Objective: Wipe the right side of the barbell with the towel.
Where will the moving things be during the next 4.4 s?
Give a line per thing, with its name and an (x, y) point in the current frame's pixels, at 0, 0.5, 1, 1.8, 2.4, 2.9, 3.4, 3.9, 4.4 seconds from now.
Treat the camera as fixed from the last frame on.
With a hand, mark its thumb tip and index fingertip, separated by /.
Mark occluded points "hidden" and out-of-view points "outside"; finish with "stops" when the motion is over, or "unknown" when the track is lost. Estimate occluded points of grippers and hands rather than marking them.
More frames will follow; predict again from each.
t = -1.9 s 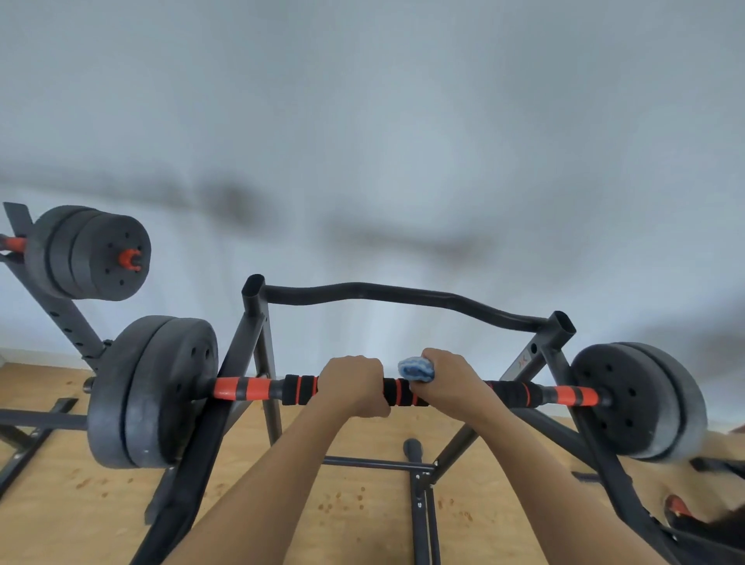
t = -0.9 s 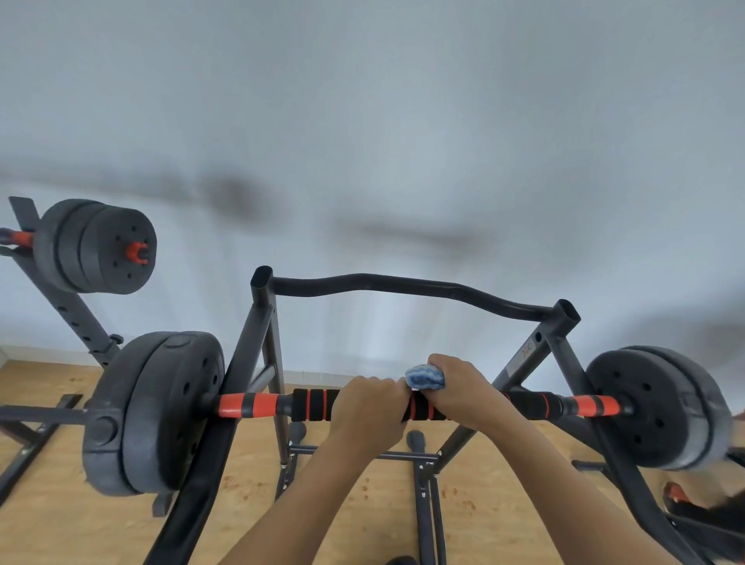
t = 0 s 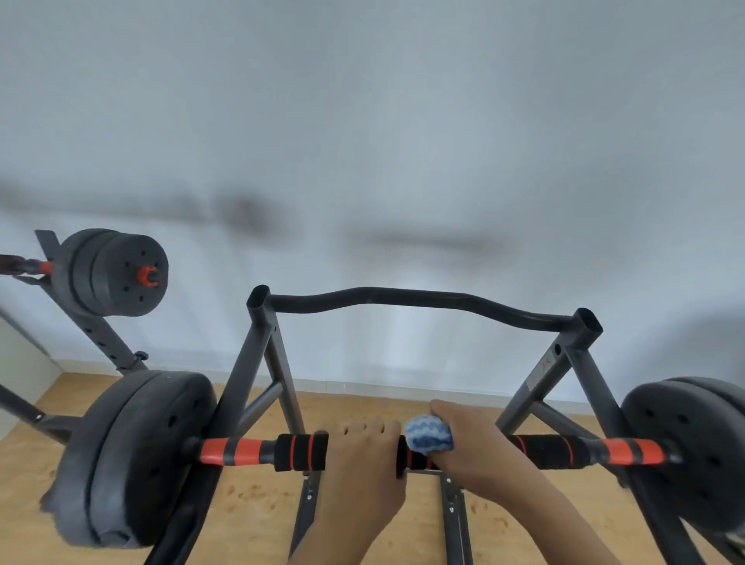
barbell with black and orange grip and gray plates: (435, 452) (429, 460) (430, 467) (429, 492) (430, 531) (430, 526) (429, 498) (428, 487) (426, 474)
blue and white zigzag towel: (428, 435) (420, 448) (427, 437) (426, 457) (441, 492) (459, 481) (461, 475) (461, 478) (460, 463)
left hand: (395, 459)/(395, 446) (375, 472)/(382, 460) (392, 468)/(382, 469) (407, 489)/(391, 481) (399, 526)/(385, 516) (432, 528)/(427, 520) (433, 506)/(419, 490) (419, 480)/(416, 476) (426, 500)/(428, 484)
right hand: (429, 445)/(435, 440) (426, 452)/(428, 434) (423, 450)/(433, 450) (421, 468)/(434, 471) (430, 505)/(446, 509) (449, 491)/(461, 502) (473, 478)/(462, 483) (458, 483)/(442, 466) (460, 466)/(442, 450)

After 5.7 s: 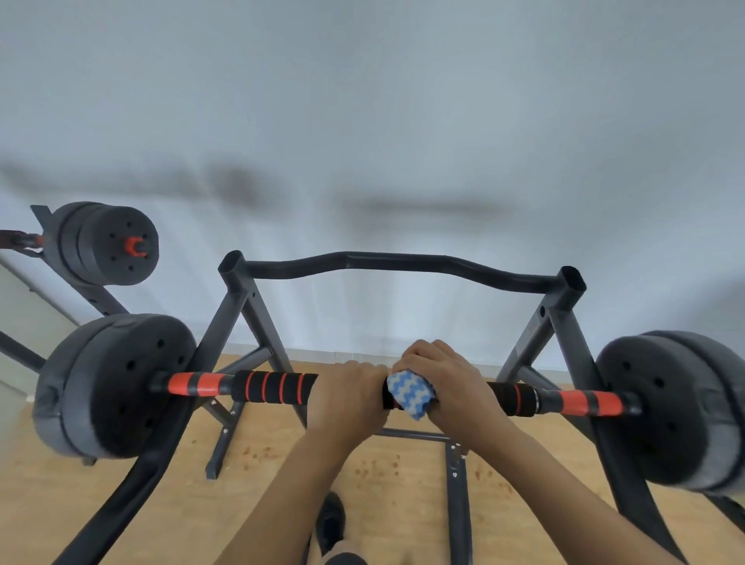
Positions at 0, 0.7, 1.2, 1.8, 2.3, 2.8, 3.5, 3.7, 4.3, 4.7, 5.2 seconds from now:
barbell with black and orange grip and gray plates: (382, 393) (377, 373) (380, 369) (380, 356) (381, 350) (380, 346) (380, 347) (379, 349) (383, 363) (378, 372) (378, 389)
blue and white zigzag towel: (411, 393) (406, 365) (406, 359) (405, 344) (408, 343) (427, 334) (422, 334) (417, 336) (413, 356) (418, 345) (417, 361)
left hand: (386, 386)/(378, 389) (379, 380)/(369, 374) (380, 361)/(373, 368) (382, 354)/(373, 359) (392, 360)/(373, 352) (416, 360)/(376, 354) (415, 361)/(378, 348) (415, 363)/(381, 346) (398, 366)/(383, 364) (400, 377)/(388, 375) (395, 387)/(385, 389)
right hand: (405, 396)/(397, 373) (407, 369)/(394, 353) (407, 361)/(396, 347) (409, 347)/(396, 334) (412, 348)/(396, 333) (414, 341)/(429, 341) (414, 343)/(429, 338) (414, 343)/(430, 340) (412, 355)/(427, 353) (416, 353)/(432, 356) (414, 369)/(430, 371)

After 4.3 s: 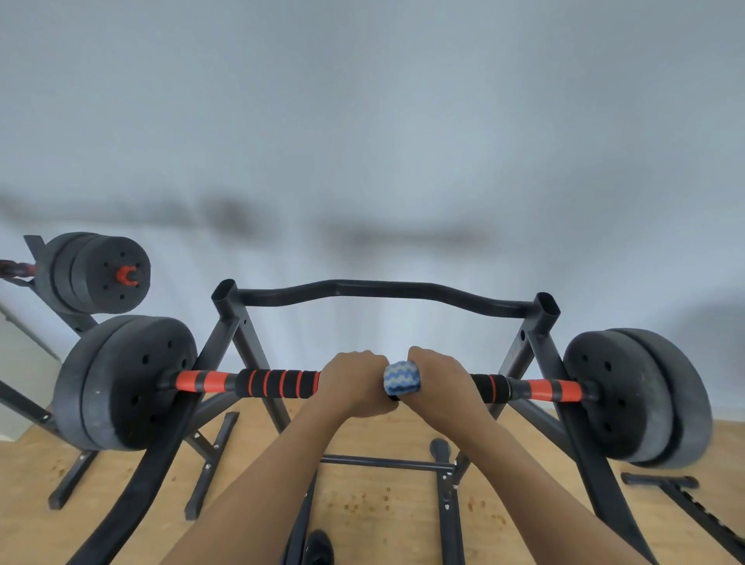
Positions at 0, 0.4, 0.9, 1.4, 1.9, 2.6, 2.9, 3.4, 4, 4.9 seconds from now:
barbell with black and orange grip and gray plates: (372, 387) (368, 396) (369, 412) (366, 421) (366, 441) (360, 456) (362, 467) (371, 500) (366, 505) (370, 491)
blue and white zigzag towel: (402, 379) (406, 369) (406, 384) (402, 393) (401, 421) (406, 444) (402, 441) (400, 474) (411, 472) (437, 487)
left hand: (388, 390)/(373, 388) (390, 401)/(378, 398) (385, 410)/(376, 413) (393, 417)/(375, 419) (401, 446)/(390, 430) (381, 452)/(367, 451) (365, 467)/(371, 466) (371, 502)/(371, 504) (385, 503)/(369, 498) (426, 516)/(371, 503)
right hand: (401, 378)/(415, 375) (405, 377)/(420, 379) (403, 392)/(418, 394) (402, 399)/(414, 400) (396, 427)/(412, 420) (397, 454)/(415, 448) (399, 447)/(408, 447) (389, 481)/(408, 470) (402, 494)/(414, 491) (437, 489)/(416, 471)

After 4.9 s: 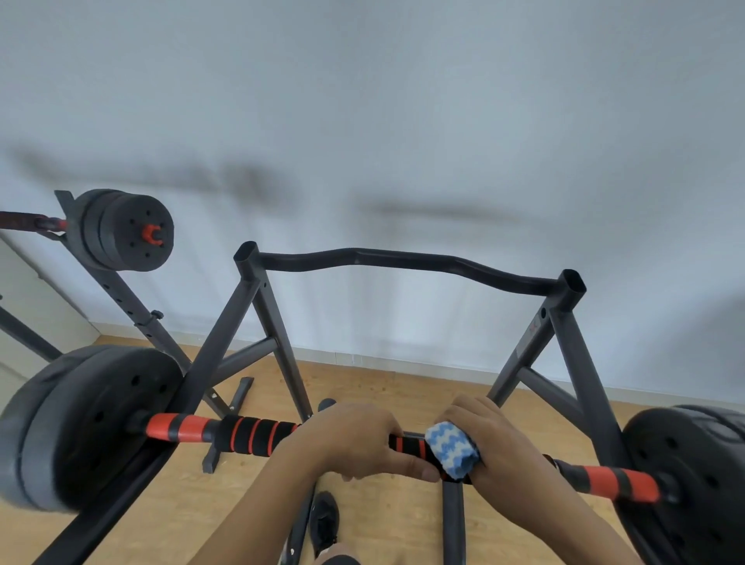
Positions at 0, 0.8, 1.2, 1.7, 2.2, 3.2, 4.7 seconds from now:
barbell with black and orange grip and gray plates: (384, 447) (384, 432) (389, 430) (389, 417) (389, 402) (395, 378) (387, 362)
blue and white zigzag towel: (451, 448) (446, 431) (445, 434) (448, 424) (455, 422) (449, 381) (474, 357)
left hand: (439, 473)/(384, 460) (426, 446)/(405, 430) (455, 456)/(416, 423) (455, 443)/(414, 411) (456, 413)/(407, 404) (424, 378)/(419, 381) (419, 369)/(414, 367)
right hand: (450, 451)/(431, 432) (436, 445)/(433, 414) (435, 458)/(434, 417) (448, 453)/(438, 403) (447, 434)/(436, 397) (456, 386)/(435, 360) (469, 366)/(468, 357)

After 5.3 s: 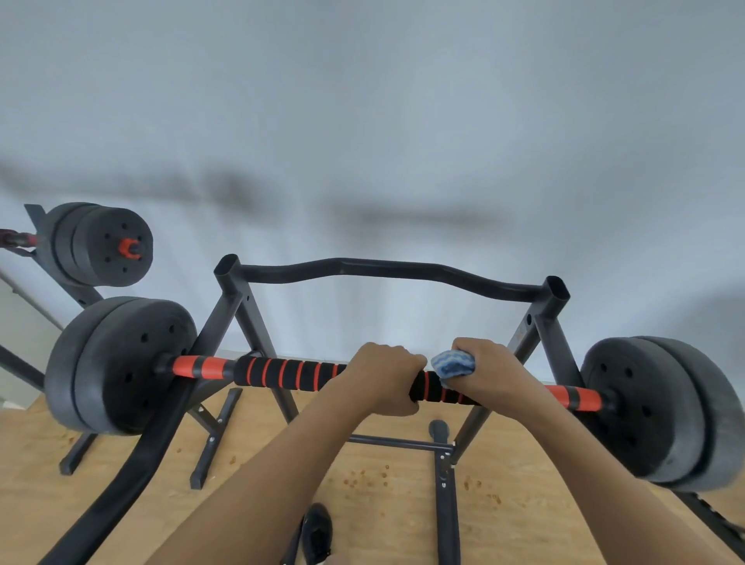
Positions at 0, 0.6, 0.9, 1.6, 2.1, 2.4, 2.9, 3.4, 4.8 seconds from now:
barbell with black and orange grip and gray plates: (375, 382) (380, 401) (384, 413) (380, 426) (375, 446) (375, 461) (371, 488) (376, 484) (366, 461)
blue and white zigzag towel: (453, 365) (448, 393) (442, 404) (440, 405) (442, 441) (439, 443) (441, 468) (463, 461) (464, 472)
left hand: (413, 392)/(407, 373) (415, 414)/(404, 402) (403, 408)/(396, 411) (398, 427)/(395, 424) (403, 452)/(394, 444) (387, 451)/(389, 458) (384, 494)/(383, 495) (388, 495)/(385, 491) (417, 476)/(410, 481)
right hand: (442, 376)/(455, 371) (442, 399)/(454, 393) (447, 406)/(448, 394) (443, 406)/(445, 401) (437, 443)/(447, 437) (437, 448)/(443, 437) (438, 475)/(449, 465) (461, 470)/(459, 461) (482, 483)/(454, 460)

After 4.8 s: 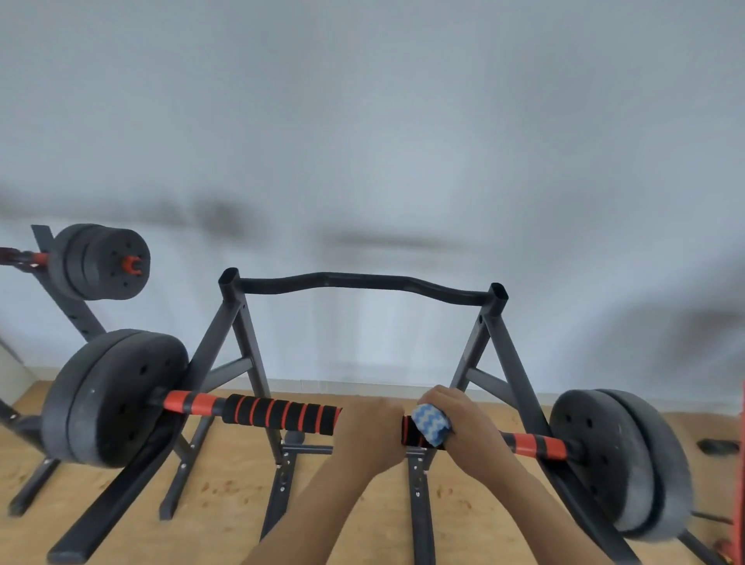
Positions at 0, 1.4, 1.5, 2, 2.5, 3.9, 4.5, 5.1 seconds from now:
barbell with black and orange grip and gray plates: (354, 423) (377, 413) (377, 414) (370, 410) (371, 407) (369, 389) (362, 388) (361, 395)
blue and white zigzag towel: (431, 424) (426, 413) (426, 413) (423, 415) (421, 413) (446, 381) (432, 389) (427, 392)
left hand: (395, 433)/(390, 436) (400, 418)/(399, 412) (400, 419)/(395, 415) (402, 428)/(398, 412) (400, 419)/(387, 413) (405, 410)/(395, 396) (409, 411)/(401, 397) (407, 405)/(392, 396)
right hand: (444, 431)/(423, 415) (432, 416)/(416, 400) (431, 415)/(416, 399) (427, 419)/(416, 392) (424, 422)/(415, 393) (437, 387)/(437, 379) (427, 399)/(437, 385) (422, 399)/(437, 383)

